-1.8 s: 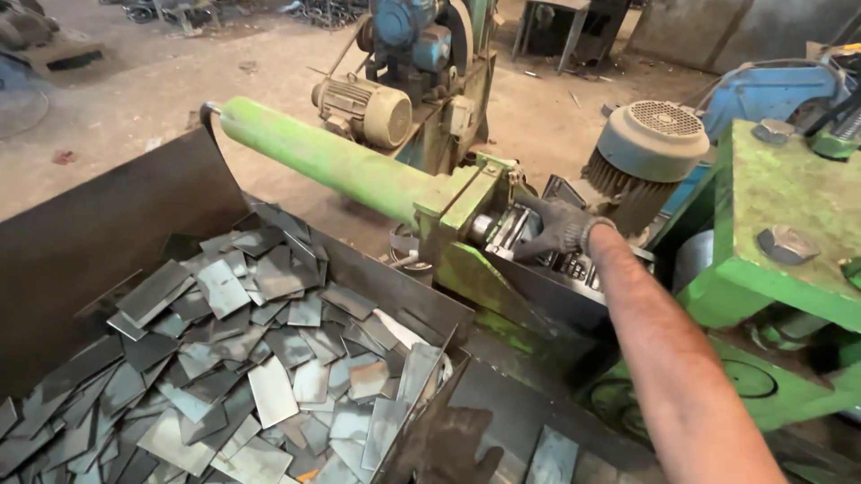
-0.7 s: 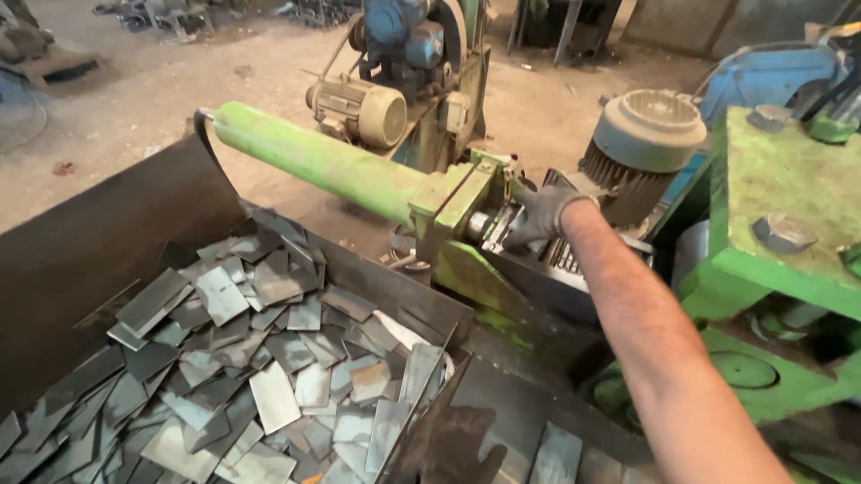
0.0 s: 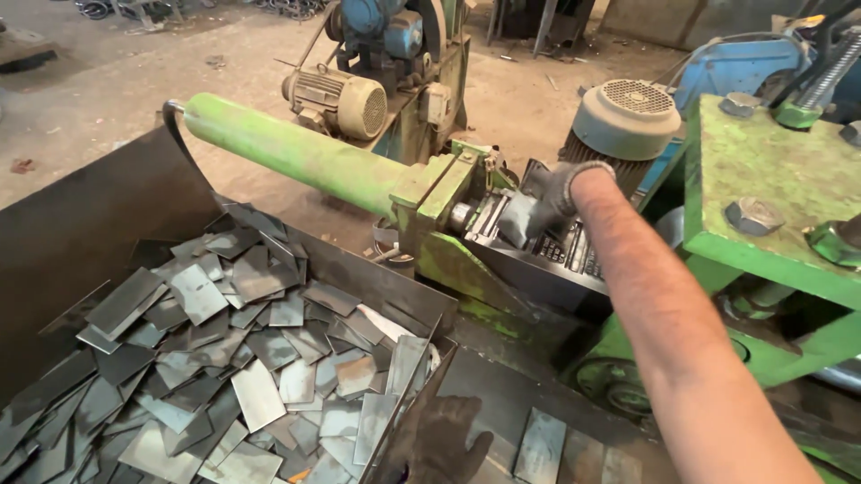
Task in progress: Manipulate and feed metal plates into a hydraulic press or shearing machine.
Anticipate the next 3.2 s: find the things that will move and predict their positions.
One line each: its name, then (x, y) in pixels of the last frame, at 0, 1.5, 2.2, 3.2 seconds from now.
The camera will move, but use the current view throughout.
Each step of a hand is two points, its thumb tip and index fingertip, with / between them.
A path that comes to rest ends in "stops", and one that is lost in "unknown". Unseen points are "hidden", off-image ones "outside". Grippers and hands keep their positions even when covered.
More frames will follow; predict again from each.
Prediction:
left hand: (488, 440)/(476, 406) (490, 430)/(479, 396) (490, 429)/(481, 396) (502, 429)/(498, 397)
right hand: (527, 237)/(533, 179) (553, 257)/(556, 233) (572, 233)/(581, 222) outside

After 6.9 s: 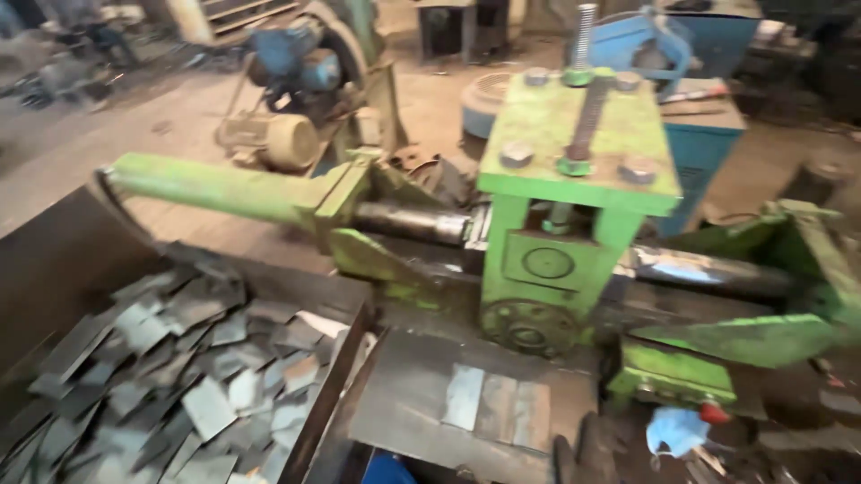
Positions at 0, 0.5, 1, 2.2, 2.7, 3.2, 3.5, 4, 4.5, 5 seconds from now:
rectangular steel plate: (474, 219) (474, 219) (474, 219) (474, 219) (729, 251) (775, 245) (578, 402) (541, 417) stops
small stack of steel plates: hidden hidden (257, 402) hidden hidden (418, 383) stops
right hand: (559, 442)/(591, 416) (568, 435)/(598, 410) (596, 366)/(583, 357) (533, 472)/(501, 424) (726, 261)/(749, 257) (803, 276)/(800, 255) (598, 435)/(607, 407) (527, 453)/(556, 369) (536, 461)/(533, 371) (664, 247)/(692, 247)

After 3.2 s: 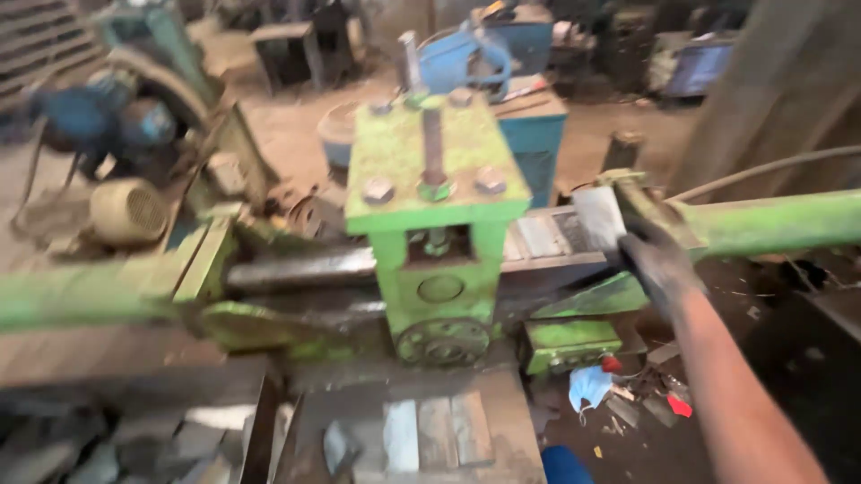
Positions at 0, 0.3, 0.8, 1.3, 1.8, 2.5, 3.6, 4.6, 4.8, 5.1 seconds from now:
rectangular steel plate: (511, 245) (511, 245) (511, 245) (511, 245) (511, 245) (511, 245) (511, 245) (552, 277) (509, 387) (393, 445)
rectangular steel plate: (541, 237) (541, 237) (541, 237) (541, 237) (533, 229) (460, 425) (417, 441) stops
rectangular steel plate: (599, 218) (494, 399) (465, 428) stops
small stack of steel plates: (338, 446) (337, 447) (336, 449) (339, 447) (341, 447) (334, 449) (337, 450) (336, 449) (336, 449) (348, 431)
left hand: (352, 480)/(326, 441) (342, 465)/(319, 431) (340, 464)/(317, 434) (343, 467)/(318, 433) (347, 467)/(323, 428) (341, 464)/(317, 433) (339, 465)/(317, 434) (342, 466)/(318, 434) (340, 471)/(314, 434) (354, 447)/(349, 438)
right hand: (621, 240)/(616, 223) (517, 424)/(518, 394) (461, 471)/(465, 379) (470, 474)/(448, 387) (524, 239)/(545, 232) (482, 439)/(479, 410) (456, 385)/(473, 350) (562, 292)/(568, 269) (523, 398)/(525, 369) (407, 461)/(412, 417)

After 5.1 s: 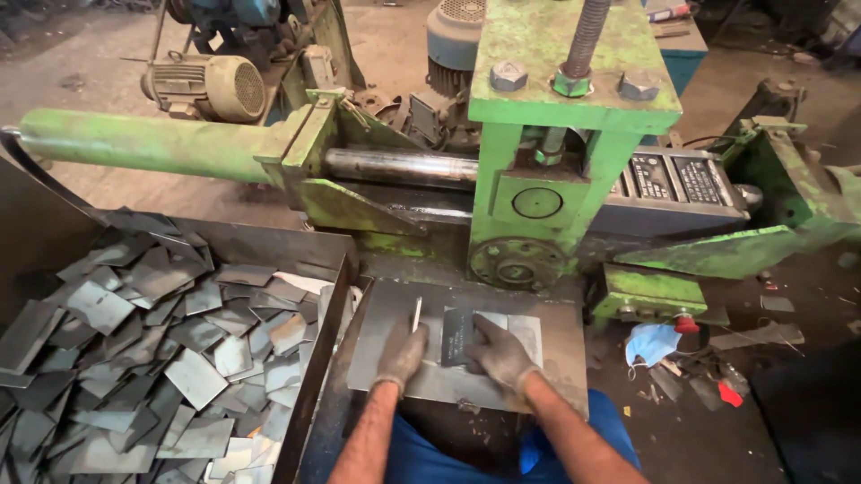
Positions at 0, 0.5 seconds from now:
left hand: (422, 329)/(416, 323) (434, 330)/(433, 314)
right hand: (468, 352)/(477, 319) (452, 380)/(453, 300)

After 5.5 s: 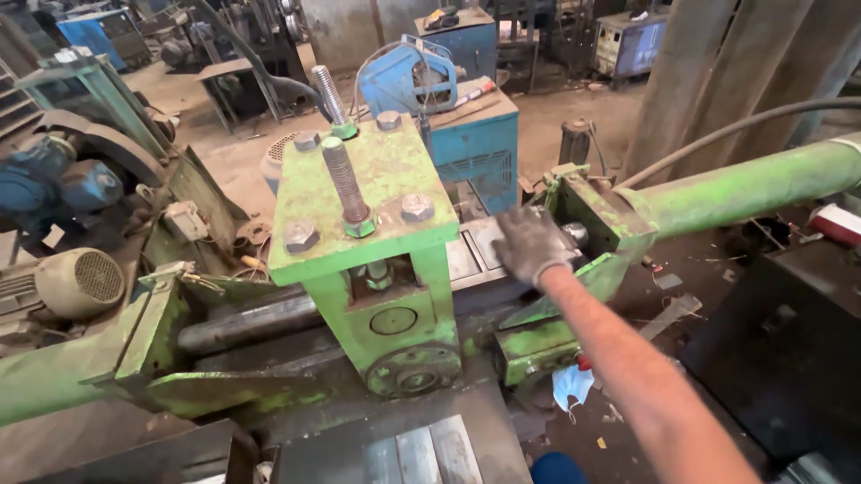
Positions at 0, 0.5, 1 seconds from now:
right hand: (496, 244)/(503, 222) (498, 272)/(503, 245) (538, 396)/(563, 366)

